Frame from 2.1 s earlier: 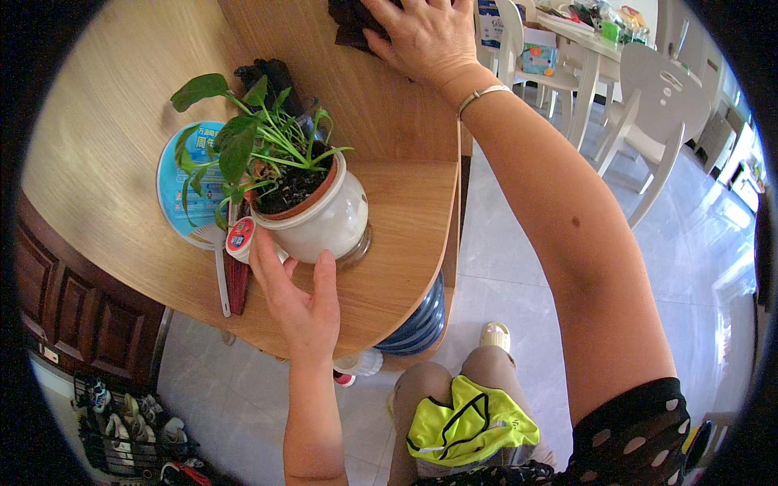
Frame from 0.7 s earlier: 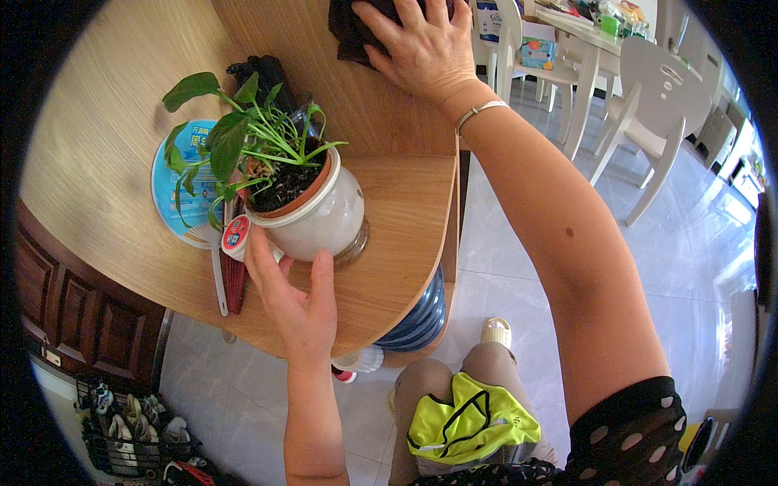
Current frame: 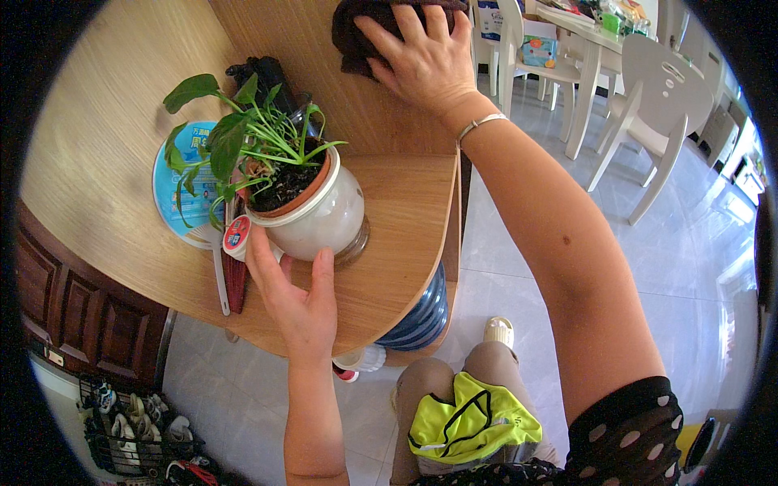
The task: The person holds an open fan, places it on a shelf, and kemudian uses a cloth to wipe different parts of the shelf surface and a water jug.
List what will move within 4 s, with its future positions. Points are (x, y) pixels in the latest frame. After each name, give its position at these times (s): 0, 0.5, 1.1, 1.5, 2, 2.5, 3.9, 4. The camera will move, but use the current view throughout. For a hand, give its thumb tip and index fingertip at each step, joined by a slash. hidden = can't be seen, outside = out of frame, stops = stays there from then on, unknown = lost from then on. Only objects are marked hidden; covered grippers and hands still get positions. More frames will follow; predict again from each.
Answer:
dark brown cloth: (370, 34) (401, 40) (411, 156) (404, 234) (430, 294) (494, 336) (395, 373) (395, 375)
white ribbed flower pot: (359, 356) (359, 356) (359, 356) (359, 356) (359, 356) (359, 356) (370, 338) (369, 341)
left hand: (323, 252)/(258, 219) (337, 244)/(266, 214) (344, 236)/(274, 211) (353, 221)/(293, 192) (375, 191)/(321, 158) (336, 366)/(304, 352) (362, 350)/(360, 362) (362, 351)/(360, 361)
right hand: (374, 61)/(362, 20) (398, 87)/(378, 57) (430, 186)/(416, 160) (412, 271)/(402, 235) (427, 327)/(435, 294) (505, 319)/(492, 297) (375, 360)/(381, 350) (376, 363)/(383, 352)

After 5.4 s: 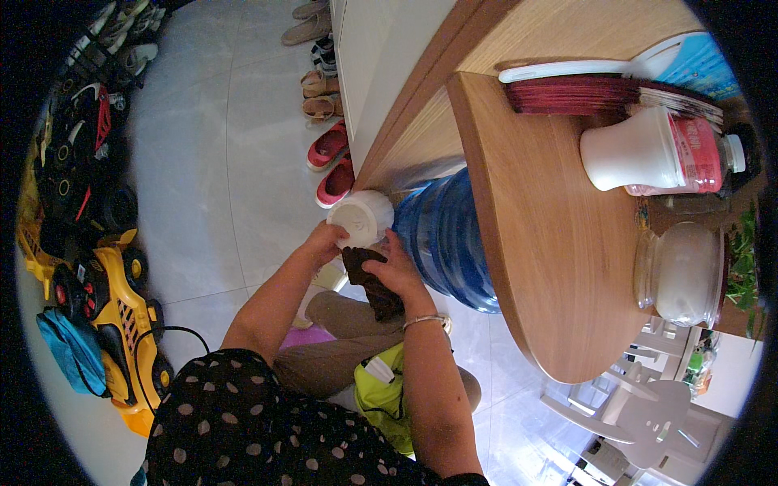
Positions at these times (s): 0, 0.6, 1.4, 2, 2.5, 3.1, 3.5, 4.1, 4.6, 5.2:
dark brown cloth: (371, 279) (393, 275) (443, 447) (568, 420) (568, 371) (565, 384) (562, 376) (561, 375) (562, 374) (559, 383)
white ribbed flower pot: (359, 219) (311, 232) (258, 389) (693, 339) (742, 226) (726, 230) (725, 207) (722, 204) (520, 152) (571, 155)
white ribbed flower pot: (377, 209) (356, 217) (447, 391) (626, 414) (659, 386) stops
left hand: (345, 236)/(352, 221) (293, 251)/(304, 226) (200, 367)/(264, 327) (624, 430)/(674, 248) (701, 254)/(697, 165) (683, 252)/(685, 171) (699, 214)/(677, 141) (686, 196)/(674, 136) (452, 90)/(462, 80) (603, 69)/(499, 74)
right hand: (362, 266)/(389, 230) (399, 263)/(403, 245) (428, 459)/(500, 415) (576, 418)/(641, 382) (586, 372)/(631, 339) (582, 382)/(629, 356) (579, 376)/(626, 349) (572, 377)/(620, 352) (571, 372)/(621, 355) (568, 382)/(617, 363)

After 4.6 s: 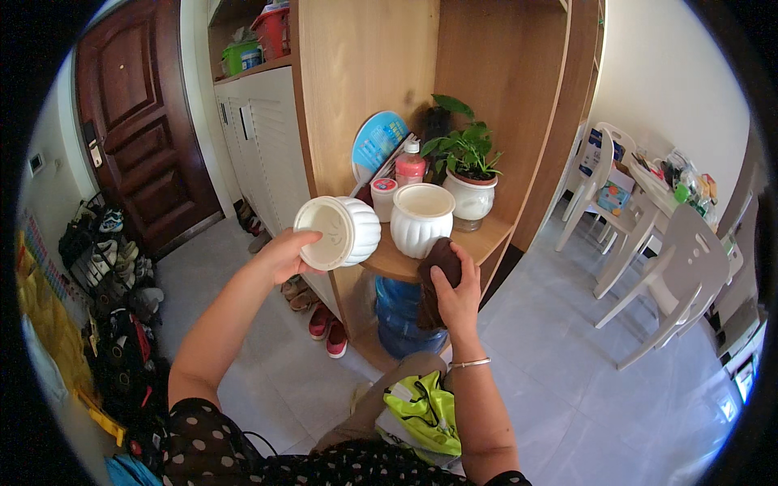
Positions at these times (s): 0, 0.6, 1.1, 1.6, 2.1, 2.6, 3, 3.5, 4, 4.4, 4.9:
dark brown cloth: (436, 277) (439, 280) (452, 308) (473, 359) (459, 387) (470, 393) (456, 358) (448, 308) (460, 329) (474, 291) (464, 288)
white ribbed flower pot: (338, 232) (356, 223) stops
neon yellow safety vest: (422, 417) (422, 417) (422, 417) (422, 417) (410, 432) (356, 424) (409, 404) (409, 404) (409, 404) (409, 404) (391, 417)
left hand: (317, 231)/(326, 230) (341, 201)/(337, 221) (342, 184)/(337, 202) (312, 201)/(309, 209) (411, 442)/(420, 413) (331, 459)/(330, 449) (415, 387)/(422, 365) (419, 362)/(419, 344) (420, 310)/(410, 291) (433, 323)/(426, 311) (398, 426)/(410, 417)
right hand: (434, 271)/(455, 246) (436, 274)/(456, 250) (460, 290)/(470, 269) (497, 348)/(491, 326) (487, 380)/(471, 364) (500, 385)/(484, 368) (473, 344)/(479, 326) (452, 300)/(465, 282) (472, 297)/(473, 295) (447, 301)/(458, 279) (435, 302)/(446, 281)

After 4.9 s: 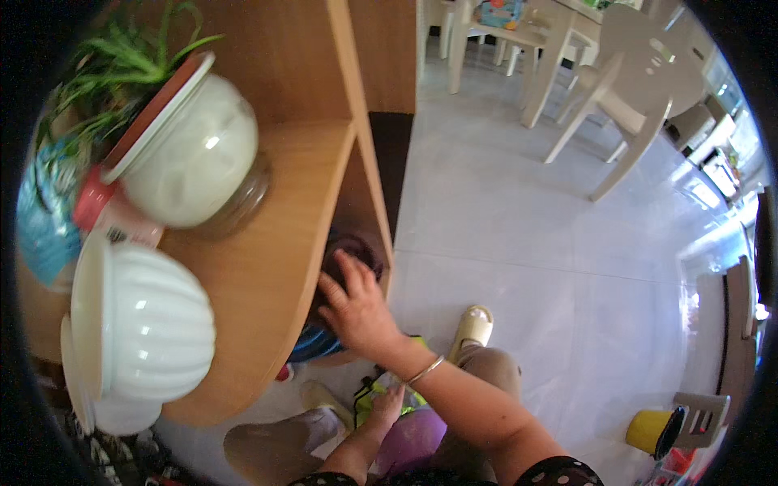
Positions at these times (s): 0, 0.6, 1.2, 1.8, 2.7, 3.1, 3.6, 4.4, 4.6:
dark brown cloth: (353, 258) (360, 301) (377, 257) (374, 256) (386, 238) (345, 284) (355, 305) (360, 302) (357, 297)
neon yellow safety vest: (387, 391) (430, 373) (375, 481) outside outside hidden hidden hidden hidden
left hand: (400, 397)/(405, 382) (405, 370)/(413, 374) outside outside unknown
right hand: (324, 307)/(318, 270) (344, 284)/(340, 258) (360, 232)/(355, 208) (351, 227)/(349, 204) (369, 207)/(368, 190) (348, 283)/(333, 264) (345, 274)/(337, 251) (335, 262)/(346, 228) (340, 285)/(352, 246)

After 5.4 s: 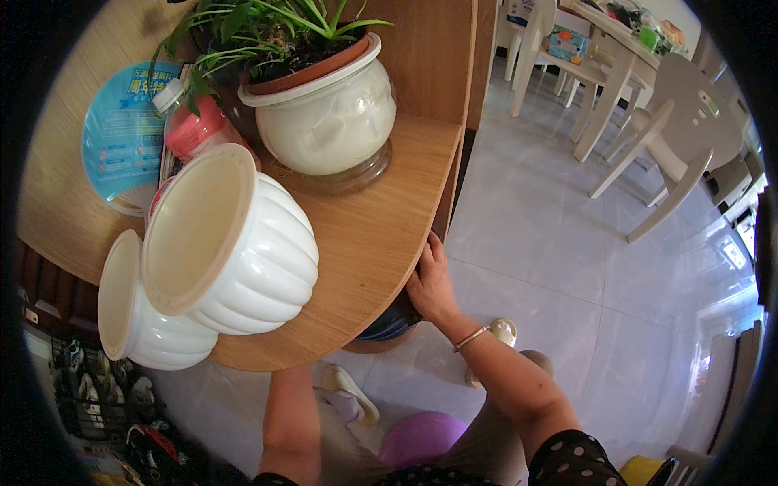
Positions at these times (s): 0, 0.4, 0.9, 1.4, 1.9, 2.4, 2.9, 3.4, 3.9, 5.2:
dark brown cloth: (412, 298) (435, 274) (430, 277) (415, 306) (439, 269) (451, 263) (428, 309) (432, 283) (424, 317) (469, 279)
large blue water jug: (387, 323) (392, 320) (377, 341) (372, 333) (392, 331) (398, 333) (386, 318) (388, 345) (395, 309) (386, 347)
left hand: (307, 294)/(285, 276) (331, 310)/(310, 292) (357, 309)/(339, 286) (322, 273)/(304, 263) (360, 311)/(328, 290) (386, 314)/(341, 296) (362, 281)/(337, 268) (372, 307)/(340, 287) (354, 288)/(338, 278) (381, 294)/(357, 280)
right hand: (403, 260)/(413, 230) (414, 236)/(413, 213) (414, 280)/(421, 247) (404, 327)/(409, 296) (437, 281)/(438, 256) (445, 275)/(452, 248) (414, 332)/(420, 302) (427, 289)/(429, 265) (385, 357)/(372, 339) (469, 261)/(473, 255)

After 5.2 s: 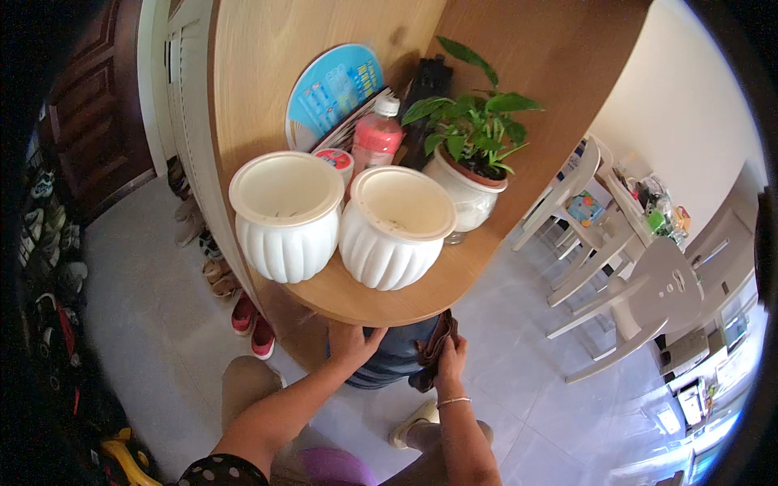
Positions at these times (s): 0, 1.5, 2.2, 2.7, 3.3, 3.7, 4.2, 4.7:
dark brown cloth: (435, 350) (424, 349) (424, 346) (414, 339) (434, 345) (424, 360) (416, 362) (434, 333)
large blue water jug: (389, 355) (391, 336) (398, 333) (366, 358) (394, 347) (400, 335) (406, 318) (384, 334)
left hand: (385, 324)/(372, 305) (363, 317)/(360, 294) (365, 318)/(360, 308) (361, 311)/(363, 309) (371, 322)/(364, 311) (365, 319)/(361, 302) stops
right hand: (443, 336)/(446, 334) (411, 349)/(426, 340) (370, 354)/(375, 333) (380, 366)/(381, 346) (444, 340)/(429, 331) (424, 359)/(419, 350) (374, 369)/(391, 348) (432, 318)/(432, 308)

